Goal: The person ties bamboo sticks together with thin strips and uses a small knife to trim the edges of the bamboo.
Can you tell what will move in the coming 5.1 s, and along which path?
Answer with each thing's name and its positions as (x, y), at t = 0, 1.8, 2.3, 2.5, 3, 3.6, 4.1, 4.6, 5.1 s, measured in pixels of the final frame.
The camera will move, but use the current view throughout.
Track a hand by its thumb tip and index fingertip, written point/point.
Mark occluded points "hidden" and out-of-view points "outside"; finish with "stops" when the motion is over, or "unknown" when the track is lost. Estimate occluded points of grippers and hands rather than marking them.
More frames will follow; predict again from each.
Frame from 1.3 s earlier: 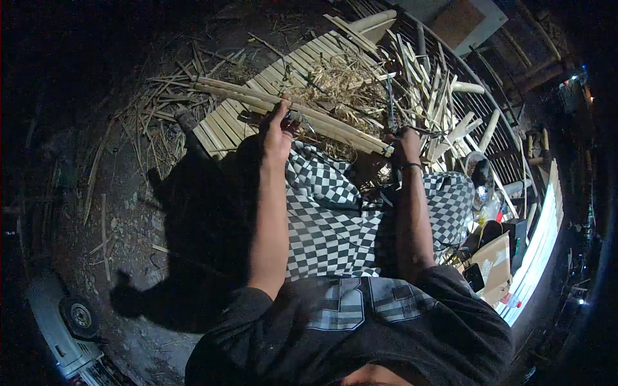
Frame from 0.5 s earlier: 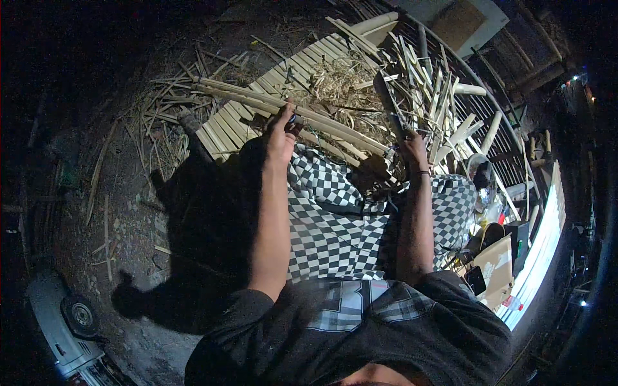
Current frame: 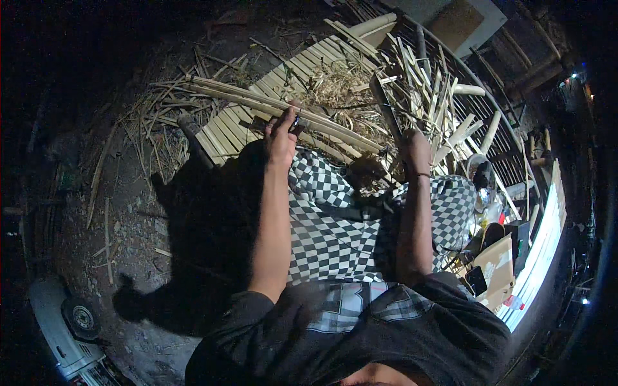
left hand: (296, 106)/(295, 99) (286, 106)/(284, 97) (289, 105)/(292, 96) (288, 105)/(291, 97) (289, 105)/(291, 95) (292, 107)/(295, 98) (296, 109)/(300, 101) (297, 110)/(298, 105) (309, 115)/(313, 110)
right hand: (407, 133)/(410, 129) (519, 179)/(506, 161) (440, 139)/(421, 145) (467, 133)/(449, 139) (342, 134)/(340, 132) (353, 115)/(348, 112) (376, 99)/(371, 96) (379, 88)/(376, 87) (379, 93)/(375, 94)

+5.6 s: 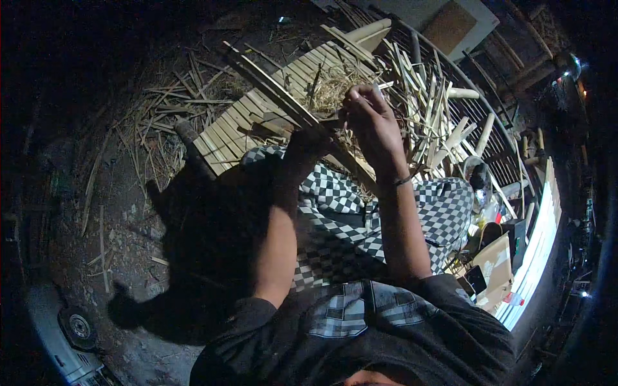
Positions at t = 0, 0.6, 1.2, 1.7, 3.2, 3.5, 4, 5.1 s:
bundle of bamboo sticks: (307, 120) (307, 121) (315, 120) (311, 120) (310, 122) (318, 127) (304, 133) (310, 136)
left hand: (334, 140)/(334, 136) (337, 144)/(338, 137) (334, 141)/(337, 136) (339, 140)/(339, 137) (333, 141)/(339, 132) (336, 135)/(340, 129) (314, 140)/(322, 135) (310, 143)/(318, 133)
right hand: (357, 90)/(351, 91) (345, 77)/(341, 78) (334, 87)/(334, 83) (319, 91)/(316, 84) (344, 70)/(337, 69) (396, 80)/(389, 78) (371, 156)/(371, 151) (354, 157)/(359, 150)

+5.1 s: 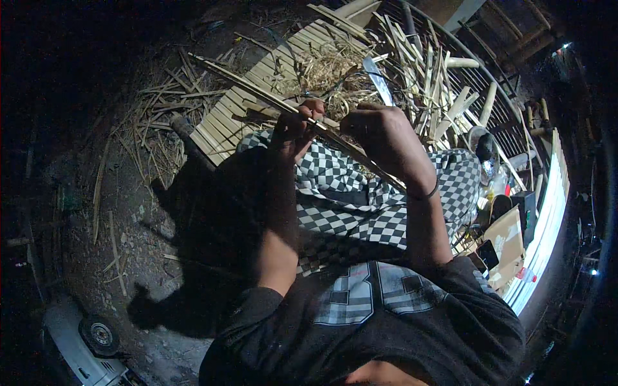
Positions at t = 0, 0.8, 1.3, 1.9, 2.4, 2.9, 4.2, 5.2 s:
bundle of bamboo sticks: (301, 116) (299, 116) (298, 114) (311, 111) (307, 110) (304, 109) (308, 105) (308, 104)
left hand: (302, 124)/(310, 112) (304, 123)/(313, 113) (308, 120)/(318, 110) (304, 112)/(314, 103) (318, 115)/(322, 107) (315, 113)/(318, 107) stops
right hand: (349, 133)/(354, 125) (335, 127)/(340, 121) (338, 125)/(342, 119) (336, 120)/(339, 119) (339, 113)/(339, 113) (340, 113)/(340, 116) (332, 120)/(337, 107) (515, 109)/(511, 94)

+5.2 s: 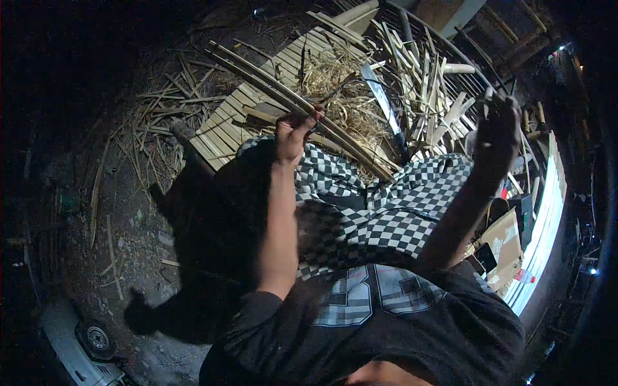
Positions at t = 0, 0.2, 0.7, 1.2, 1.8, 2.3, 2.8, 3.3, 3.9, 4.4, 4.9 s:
left hand: (315, 116)/(315, 108) (315, 115)/(315, 106) (314, 115)/(316, 108) (316, 115)/(320, 107) (311, 113)/(311, 105) (308, 109)/(309, 103) (304, 107)/(304, 99) (304, 107)/(306, 101) (306, 108)/(306, 102) (307, 110)/(312, 102) (314, 113)/(315, 108)
right hand: (510, 112)/(505, 97) (480, 97)/(482, 86) (338, 117)/(337, 101) (337, 117)/(337, 106) (465, 98)/(461, 89) (499, 144)/(502, 119) (526, 118)/(519, 111) (512, 112)/(519, 105) (342, 116)/(329, 103) (330, 104)/(326, 105) (340, 100)/(337, 107)

